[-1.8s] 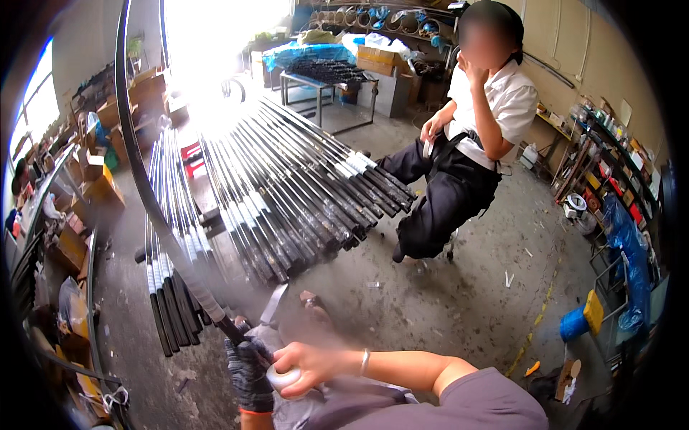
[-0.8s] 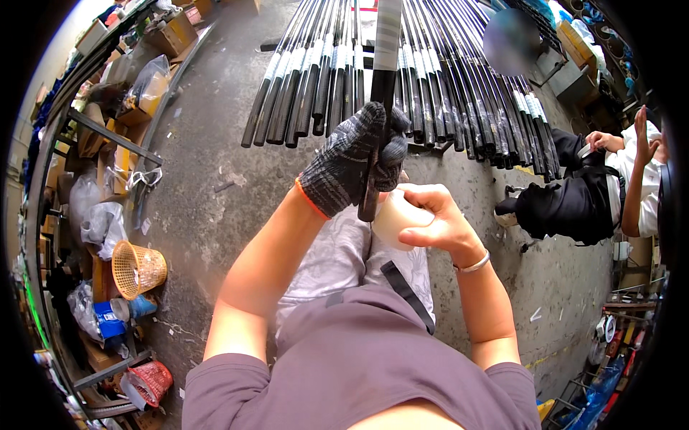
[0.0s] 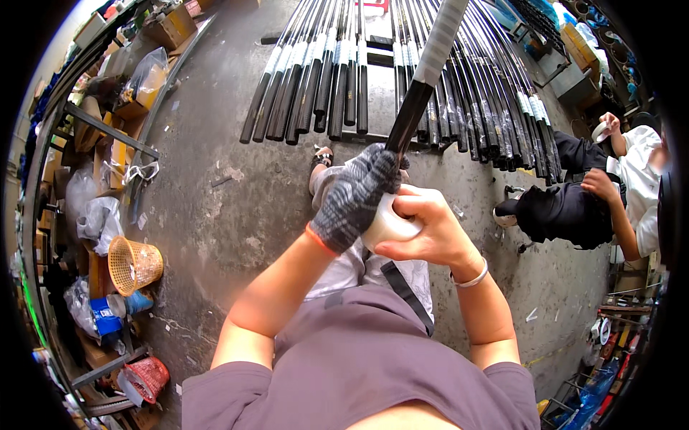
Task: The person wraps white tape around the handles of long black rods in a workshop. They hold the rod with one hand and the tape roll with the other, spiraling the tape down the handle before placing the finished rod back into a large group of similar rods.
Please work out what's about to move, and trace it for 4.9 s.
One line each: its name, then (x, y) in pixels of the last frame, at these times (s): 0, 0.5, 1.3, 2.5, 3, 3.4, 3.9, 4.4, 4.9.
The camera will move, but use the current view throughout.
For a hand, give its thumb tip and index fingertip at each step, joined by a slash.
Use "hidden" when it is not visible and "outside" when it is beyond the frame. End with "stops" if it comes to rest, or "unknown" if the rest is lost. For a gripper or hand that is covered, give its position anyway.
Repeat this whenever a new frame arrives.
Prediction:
white tape roll: (390, 225) (397, 226) (365, 217) (453, 228) (459, 231) (456, 232) (440, 228) (441, 230) (434, 196)
long black rod with white band: (430, 67) (400, 63) (364, 41) (411, 39) (411, 55) (406, 54) (406, 54) (406, 54) hidden
long black rod with white band: (363, 52) (363, 52) (363, 52) (363, 52) (363, 52) (363, 52) (370, 37) (378, 65) (388, 96)
left hand: (392, 155)/(401, 161) (403, 170)/(402, 165) (345, 138)/(362, 153) (416, 102)/(414, 71) (446, 115)/(432, 91) (445, 129)/(428, 89) (380, 105)/(375, 88) (381, 166)/(382, 169) (383, 198)/(366, 173)
right hand: (383, 245)/(398, 222) (385, 250)/(399, 217) (354, 246)/(365, 218) (451, 234)/(447, 220) (460, 233)/(453, 223) (457, 235)/(449, 224) (440, 231)/(434, 222) (440, 232)/(435, 222) (453, 216)/(424, 178)

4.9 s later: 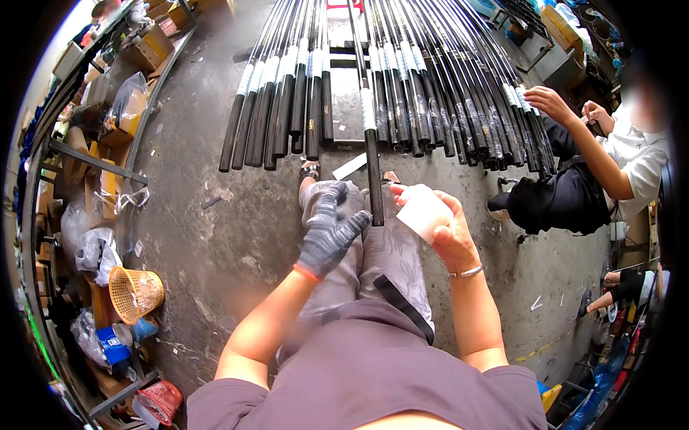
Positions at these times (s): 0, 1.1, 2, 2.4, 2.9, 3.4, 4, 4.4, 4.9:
white tape roll: (423, 214) (414, 192) (398, 193) (388, 196) (382, 198) (375, 204) (394, 256) (384, 283) (373, 274)
long black rod with white band: (367, 107) (367, 107) (367, 110) (358, 107) (348, 109) (347, 115) (373, 136) (377, 129) (377, 117)
left hand: (371, 216)/(352, 190) (357, 178)/(356, 180) (364, 191)/(367, 190) (374, 216)/(373, 193) (365, 213)/(366, 197) (347, 200)/(363, 209) (362, 143)/(392, 162) (359, 142)/(395, 167) (363, 151)/(389, 168)
right hand: (443, 235)/(412, 194) (420, 192)/(412, 186) (400, 188)/(393, 188) (388, 192)/(383, 191) (383, 196)/(374, 189) (379, 202)/(357, 197) (398, 268)/(364, 244) (376, 301)/(371, 275) (363, 302)/(370, 275)

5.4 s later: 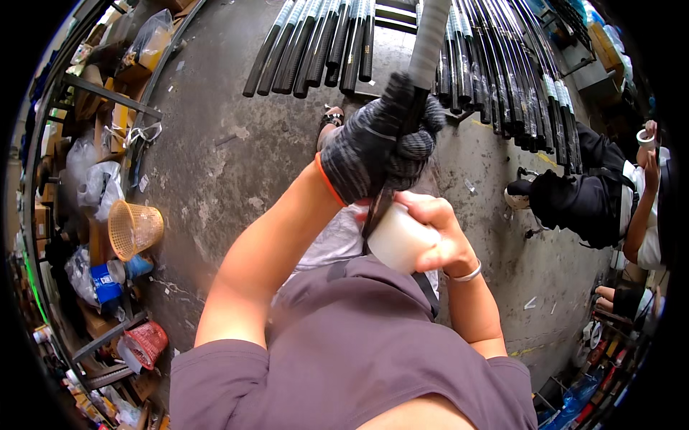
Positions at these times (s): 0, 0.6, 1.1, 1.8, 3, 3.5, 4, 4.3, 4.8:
white tape roll: (402, 239) (403, 230) (393, 224) (407, 216) (400, 194) (458, 128) (478, 202) (482, 211) (480, 211)
long black rod with white band: (424, 64) (423, 62) (414, 54) (424, 58) outside outside (408, 5) (419, 13) (418, 16)
left hand: (398, 73)/(432, 118) (420, 101)/(429, 132) (417, 119)/(409, 134) (420, 133)/(424, 142) (386, 115)/(388, 129) (385, 59)/(387, 74) (417, 58)/(406, 54) (433, 63)/(411, 42) (443, 93)/(415, 65)
right hand: (404, 261)/(411, 236) (406, 251)/(417, 227) (389, 257)/(402, 226) (397, 238)/(414, 220) (380, 222)/(401, 204) (452, 169)/(444, 140) (484, 205)/(467, 194) (488, 212)/(472, 204) (487, 212)/(468, 203)

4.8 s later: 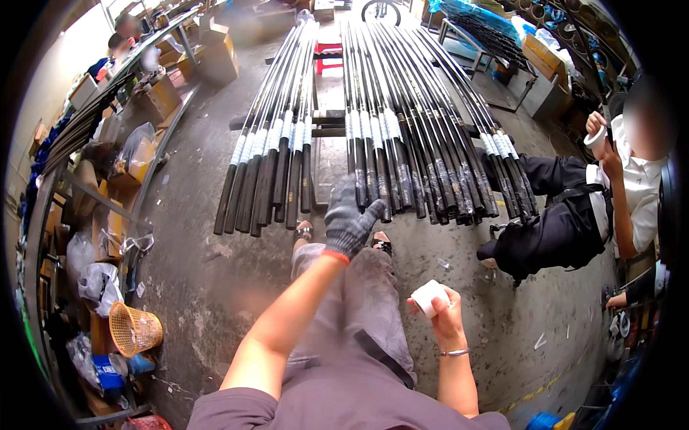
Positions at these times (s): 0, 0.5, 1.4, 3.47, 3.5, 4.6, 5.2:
white tape roll: (430, 298) (410, 297) (398, 288) (362, 294) (361, 294) (362, 293) (358, 300)
long black rod with white band: (308, 129) (311, 124) (317, 172) (335, 175) stops
left hand: (374, 202)/(348, 181) (307, 190)/(323, 194) (341, 270)/(341, 274) (359, 284)/(359, 274) (358, 281)/(359, 274) (350, 286)/(351, 276) (347, 291)/(348, 279)
right hand: (433, 298)/(420, 292) (417, 297)/(403, 293) (401, 290)/(390, 282) (367, 314)/(361, 288) (366, 315)/(360, 288) (368, 314)/(366, 293) (364, 318)/(363, 297)

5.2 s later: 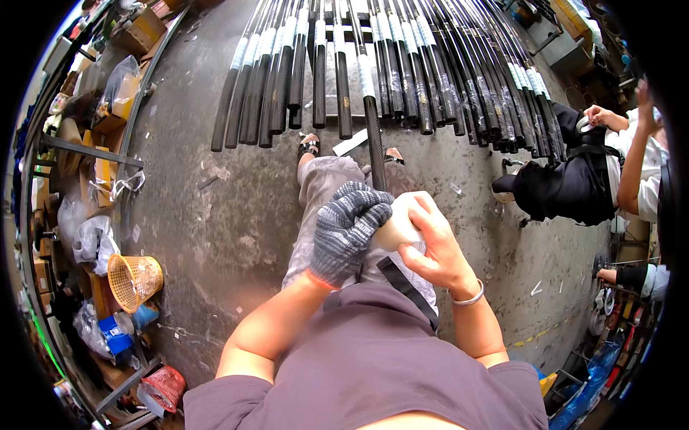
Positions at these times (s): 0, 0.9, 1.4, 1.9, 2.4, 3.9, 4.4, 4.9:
white tape roll: (398, 224) (420, 164) (418, 156) (409, 162) (386, 178) (379, 201) (391, 248) (376, 257)
long black rod with white band: (366, 77) (366, 77) (366, 77) (370, 78) (349, 86) (350, 108) (379, 91) (379, 72)
left hand: (386, 212)/(387, 198) (350, 157)/(349, 153) (345, 156)/(344, 151) (360, 156)/(362, 151) (349, 189)/(348, 181) (348, 163)/(355, 160) (377, 130)/(393, 145) (381, 169)/(389, 161)
right hand: (404, 246)/(404, 220) (430, 153)/(420, 153) (417, 149)/(414, 145) (403, 159)/(406, 154) (389, 170)/(382, 165) (378, 203)/(361, 199) (386, 265)/(371, 237) (361, 279)/(372, 252)

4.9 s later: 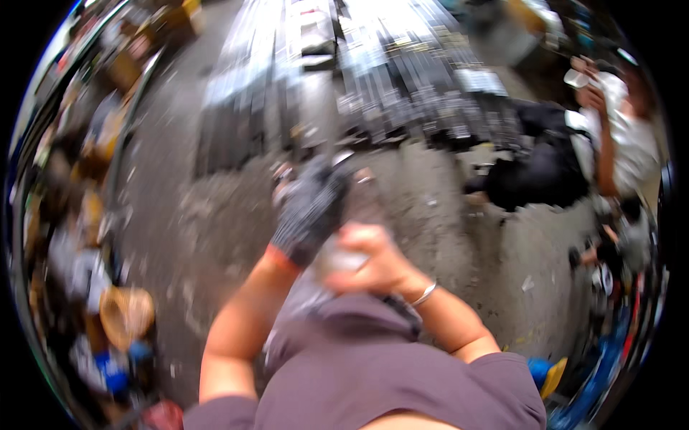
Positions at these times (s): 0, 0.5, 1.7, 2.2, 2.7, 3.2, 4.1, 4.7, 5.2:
white tape roll: (342, 261) (324, 278) (323, 278) (325, 268) (346, 237) (362, 237) (337, 243) (325, 237) (399, 219)
long black rod with white band: (319, 97) (281, 45) (264, 23) (286, 18) (314, 79) (334, 80) (303, 50) (296, 42) (309, 40)
left hand: (333, 181)/(340, 173) (315, 180)/(316, 193) (277, 173)/(296, 180) (292, 179)/(316, 174) (319, 160)/(327, 159) (338, 149)/(345, 177) (290, 184)/(319, 183) (284, 142)/(308, 159) (325, 117)/(310, 108)
right hand: (331, 284)/(338, 258) (324, 305)/(325, 276) (326, 308)/(331, 280) (325, 290)/(335, 269) (341, 253)/(343, 237) (350, 256)/(366, 236) (326, 272)/(342, 246) (306, 265)/(308, 241) (396, 224)/(393, 209)

